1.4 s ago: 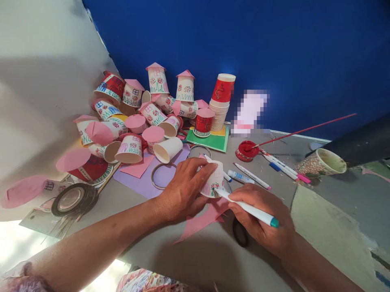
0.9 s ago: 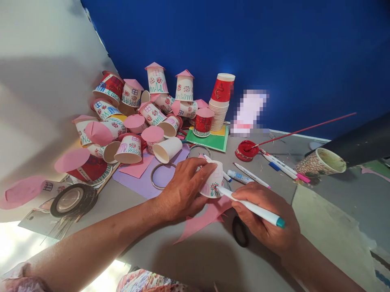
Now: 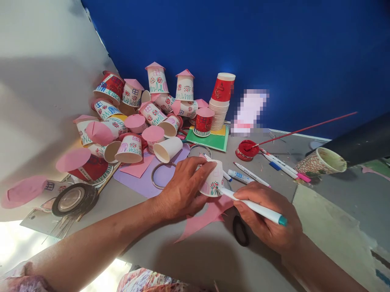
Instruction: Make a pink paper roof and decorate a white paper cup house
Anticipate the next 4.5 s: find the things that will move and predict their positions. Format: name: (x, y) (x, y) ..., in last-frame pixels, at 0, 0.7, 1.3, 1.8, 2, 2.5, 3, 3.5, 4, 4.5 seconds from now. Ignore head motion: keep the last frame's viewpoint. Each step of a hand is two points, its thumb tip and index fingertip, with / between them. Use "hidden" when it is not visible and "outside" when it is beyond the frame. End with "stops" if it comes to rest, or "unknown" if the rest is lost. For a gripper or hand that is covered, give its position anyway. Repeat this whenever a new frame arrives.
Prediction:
white paper cup with flower drawings: (213, 179) (213, 179) (213, 179) (217, 170) (218, 174) (223, 186) (221, 184) (221, 186) (211, 170) (208, 164)
white marker with teal end: (255, 207) (252, 207) (256, 205) (266, 180) (259, 169) (244, 173) (242, 174) (245, 176) (256, 169) (222, 170)
left hand: (211, 193)/(217, 165) (210, 192)/(218, 165) (211, 193)/(219, 165) (209, 189)/(210, 153) (213, 198)/(214, 156) (209, 202)/(220, 168) (207, 203)/(217, 161) (206, 202)/(221, 168) (202, 184)/(206, 155) (205, 176)/(202, 149)
right hand: (237, 201)/(233, 201) (235, 200)/(231, 202) (238, 198)/(235, 200) (244, 189)/(249, 171) (236, 208)/(248, 158) (227, 204)/(235, 167) (224, 201)/(234, 168) (223, 209)/(234, 169) (242, 195)/(243, 164) (221, 194)/(226, 185)

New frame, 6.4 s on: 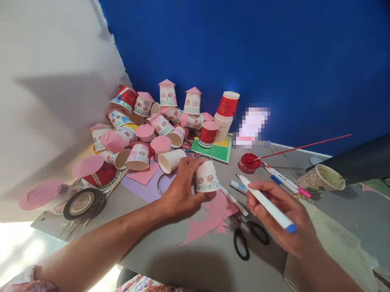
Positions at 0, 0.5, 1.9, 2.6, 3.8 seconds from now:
white paper cup with flower drawings: (207, 177) (210, 182) (211, 186) (211, 187) (214, 184)
white marker with blue end: (268, 204) (260, 210) (251, 215) (250, 218) (271, 213)
left hand: (208, 192)/(208, 162) (210, 197)/(214, 167) (209, 200)/(216, 171) (212, 203)/(217, 171) (215, 200)/(214, 170)
right hand: (261, 207)/(248, 189) (241, 205)/(241, 204) (233, 209)/(233, 211) (231, 211)/(231, 213) (248, 205)/(247, 204)

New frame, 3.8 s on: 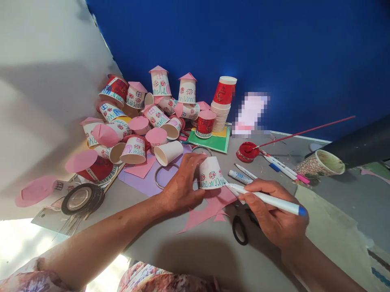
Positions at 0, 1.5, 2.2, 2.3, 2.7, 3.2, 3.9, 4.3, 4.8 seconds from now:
white paper cup with flower drawings: (211, 174) (214, 172) (213, 172) (213, 172) (213, 171) (218, 177) (218, 179) (213, 174) (213, 176)
white marker with blue end: (268, 200) (271, 195) (278, 192) (274, 192) (279, 190) (258, 177) (261, 179) (280, 208) (261, 208)
left hand: (212, 190)/(210, 159) (211, 188)/(207, 159) (211, 185)/(206, 157) (211, 186)/(206, 157) (211, 186)/(205, 156) (223, 203)/(210, 162) (212, 198)/(218, 159) (209, 190)/(213, 159) (211, 191)/(216, 161)
right hand: (245, 193)/(244, 192) (250, 188)/(248, 192) (255, 186)/(252, 189) (254, 187)/(251, 191) (257, 184)/(253, 189) (234, 201)/(241, 165) (239, 197)/(246, 167) (254, 205)/(249, 193) (240, 204)/(236, 199)

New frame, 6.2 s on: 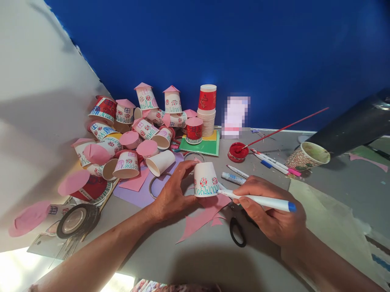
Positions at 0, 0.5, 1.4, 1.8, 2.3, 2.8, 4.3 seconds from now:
white paper cup with flower drawings: (205, 179) (206, 178) (207, 179) (206, 177) (213, 189) (205, 184) (206, 185)
white marker with blue end: (259, 200) (261, 199) (262, 200) (258, 187) (233, 181) (258, 206) (256, 202)
left hand: (208, 199)/(201, 165) (205, 197)/(199, 164) (208, 199)/(199, 164) (208, 200)/(199, 165) (213, 221)/(209, 167) (207, 206)/(205, 170) (208, 206)/(204, 171)
right hand: (241, 197)/(234, 196) (243, 195)/(237, 196) (244, 197)/(236, 196) (240, 190)/(237, 177) (218, 210)/(220, 174) (241, 203)/(233, 197) (241, 198)/(236, 200)

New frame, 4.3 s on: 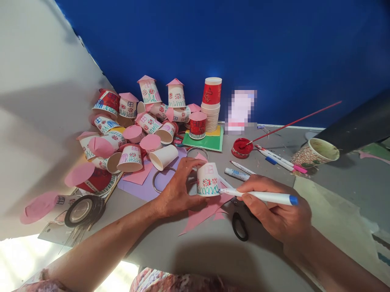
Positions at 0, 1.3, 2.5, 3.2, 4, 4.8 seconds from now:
white paper cup with flower drawings: (208, 179) (205, 184) (205, 187) (208, 179) (211, 186) (210, 175)
white marker with blue end: (260, 195) (246, 202) (254, 197) (236, 174) (234, 176) (272, 198)
left hand: (210, 200)/(207, 165) (212, 201)/(211, 168) (213, 203)/(212, 168) (213, 213)/(205, 162) (211, 212)/(212, 163) (202, 199)/(204, 160)
right hand: (244, 192)/(239, 194) (233, 199)/(227, 200) (237, 196)/(230, 190) (224, 206)/(230, 162) (221, 204)/(225, 168) (252, 194)/(245, 194)

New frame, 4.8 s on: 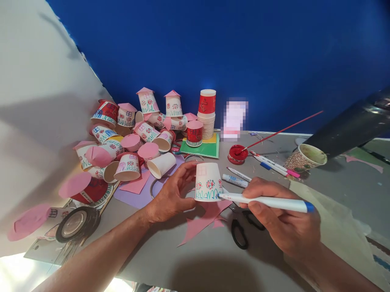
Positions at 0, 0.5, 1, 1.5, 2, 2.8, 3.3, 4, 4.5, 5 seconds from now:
white paper cup with flower drawings: (208, 182) (208, 182) (209, 181) (208, 179) (207, 178) (203, 176) (203, 177) (207, 181) (198, 172) (192, 174)
white marker with blue end: (268, 202) (261, 201) (270, 198) (274, 195) (271, 193) (272, 189) (268, 191) (260, 181) (242, 168) (245, 165)
left hand: (202, 206)/(202, 167) (203, 205)/(204, 168) (202, 205)/(201, 166) (204, 203)/(201, 166) (204, 201)/(201, 166) (201, 198)/(203, 165) (200, 198)/(205, 167) (206, 200)/(201, 166) (201, 190)/(193, 161) (198, 188)/(189, 157)
right hand: (249, 199)/(243, 199) (244, 201)/(240, 199) (251, 196)/(245, 196) (253, 192)/(248, 193) (252, 190)/(247, 191) (256, 188)/(250, 189) (250, 189)/(245, 190) (247, 179)/(242, 175) (247, 174)/(243, 173) (250, 171)/(244, 169)

